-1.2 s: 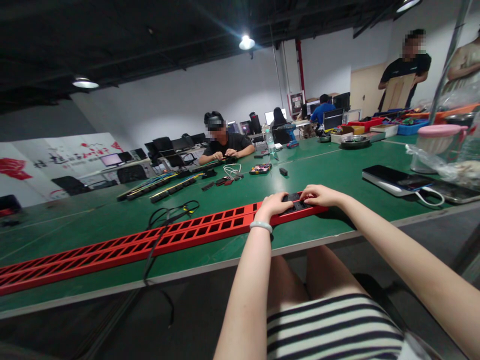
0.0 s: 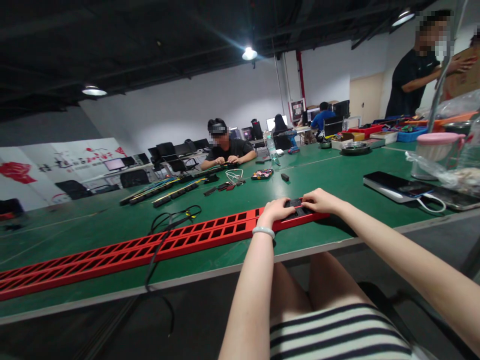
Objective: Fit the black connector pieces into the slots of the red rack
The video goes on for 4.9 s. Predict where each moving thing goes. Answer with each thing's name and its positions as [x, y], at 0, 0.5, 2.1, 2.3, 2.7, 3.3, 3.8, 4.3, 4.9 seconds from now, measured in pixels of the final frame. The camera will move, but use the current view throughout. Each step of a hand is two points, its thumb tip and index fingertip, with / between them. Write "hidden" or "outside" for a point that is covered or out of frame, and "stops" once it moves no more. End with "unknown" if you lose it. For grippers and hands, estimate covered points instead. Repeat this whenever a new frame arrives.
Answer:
black connector piece: [295, 205] [292, 205] [302, 190] [301, 182] [305, 187] [304, 191] [303, 192] [301, 191] [298, 192]
left hand: [295, 209]/[292, 202] [288, 203]/[291, 203] [287, 202]/[290, 201] [286, 199]/[285, 198] [295, 207]/[284, 206] [294, 210]/[284, 208] [292, 209]/[283, 210] unknown
right hand: [304, 205]/[305, 208] [294, 213]/[300, 207] [299, 189]/[307, 192] [299, 183]/[306, 184] [303, 186]/[310, 184] [302, 191]/[307, 190] [302, 192]/[300, 186] [301, 193]/[298, 191] [299, 195]/[296, 191]

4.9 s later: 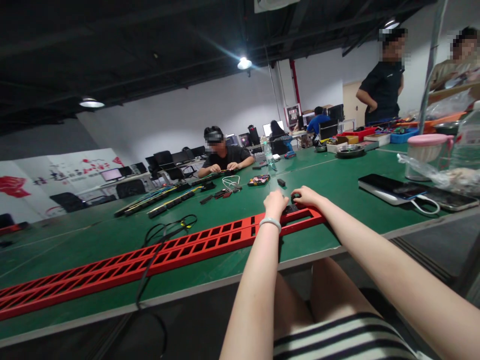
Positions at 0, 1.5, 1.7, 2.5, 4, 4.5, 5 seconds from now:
black connector piece: [295, 198] [289, 205] [290, 205] [290, 205] [280, 208] hidden hidden
left hand: [286, 198]/[281, 196] [281, 202]/[284, 203] [283, 203]/[285, 204] [281, 204]/[282, 208] [269, 200]/[272, 202] stops
right hand: [296, 201]/[293, 198] [291, 200]/[292, 203] [291, 202]/[290, 204] [293, 203]/[293, 206] [275, 212]/[283, 208] [272, 211]/[281, 207] [274, 209]/[282, 207]

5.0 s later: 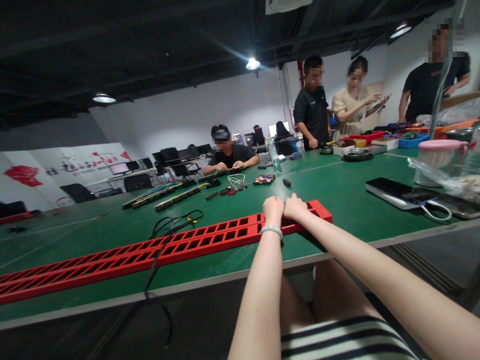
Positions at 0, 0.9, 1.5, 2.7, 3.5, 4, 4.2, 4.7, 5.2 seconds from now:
left hand: [278, 200]/[280, 202] [278, 200]/[281, 202] [282, 198]/[280, 201] [277, 200]/[280, 202] [278, 200]/[281, 203] [279, 195]/[285, 197] [285, 193]/[290, 194] [292, 197]/[296, 192] [292, 201]/[294, 193]
right hand: [279, 207]/[288, 205] [278, 205]/[284, 203] [279, 205]/[284, 206] [280, 205]/[285, 206] [281, 205]/[286, 207] [284, 198]/[289, 199] [285, 195]/[289, 197] [286, 200]/[286, 196] [284, 203]/[281, 199]

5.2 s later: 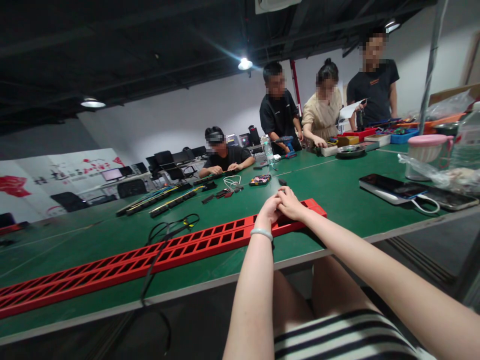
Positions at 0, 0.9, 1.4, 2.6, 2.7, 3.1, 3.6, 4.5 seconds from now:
black connector piece: hidden [278, 199] [277, 198] [275, 194] [275, 195] [273, 195] [271, 194] [266, 196]
left hand: [287, 202]/[289, 194] [290, 200]/[288, 196] [286, 197]/[284, 196] [280, 191]/[277, 191] [278, 190]/[275, 191] [276, 191]/[274, 192] [275, 192]/[272, 190] [268, 191]/[266, 192]
right hand: [279, 204]/[276, 200] [287, 207]/[276, 197] [286, 207]/[277, 192] [287, 197]/[284, 194] [285, 199]/[281, 195] [280, 209]/[277, 205] [279, 203]/[283, 201] [279, 210]/[278, 209]

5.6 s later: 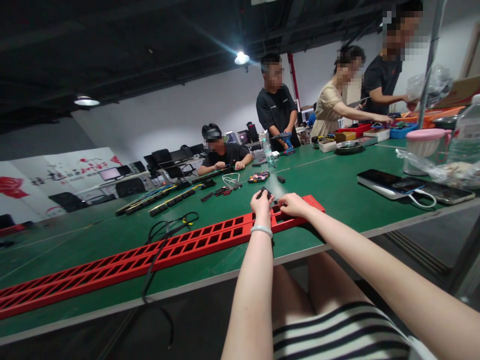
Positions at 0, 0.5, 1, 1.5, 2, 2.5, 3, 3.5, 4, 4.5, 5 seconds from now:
right hand: [283, 207]/[279, 208] [283, 208]/[280, 208] [283, 207]/[280, 208] [282, 203]/[276, 203] [282, 197]/[278, 197] [278, 203]/[277, 193] [278, 207]/[276, 196] [279, 211]/[275, 202] [278, 211]/[274, 204] [278, 210]/[275, 205] [279, 210]/[280, 211]

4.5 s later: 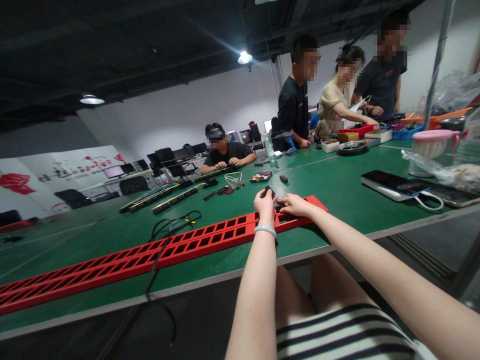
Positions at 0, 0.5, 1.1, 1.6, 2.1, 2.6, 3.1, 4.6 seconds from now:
black connector piece: [266, 192] [267, 192] [267, 192] [267, 192] [268, 192] [275, 190] [281, 192] [280, 195]
left hand: [271, 190]/[267, 189] [271, 189]/[268, 188] [271, 190]/[268, 188] [272, 190]/[269, 188] [272, 189]/[269, 188] [281, 190]/[277, 187] [288, 192]/[287, 189] [282, 193]/[281, 192]
right hand: [281, 210]/[278, 205] [282, 210]/[283, 211] [279, 209]/[279, 209] [281, 208]/[280, 209] [282, 209]/[282, 211] [286, 200]/[281, 181] [288, 199]/[280, 189] [284, 204]/[281, 196]

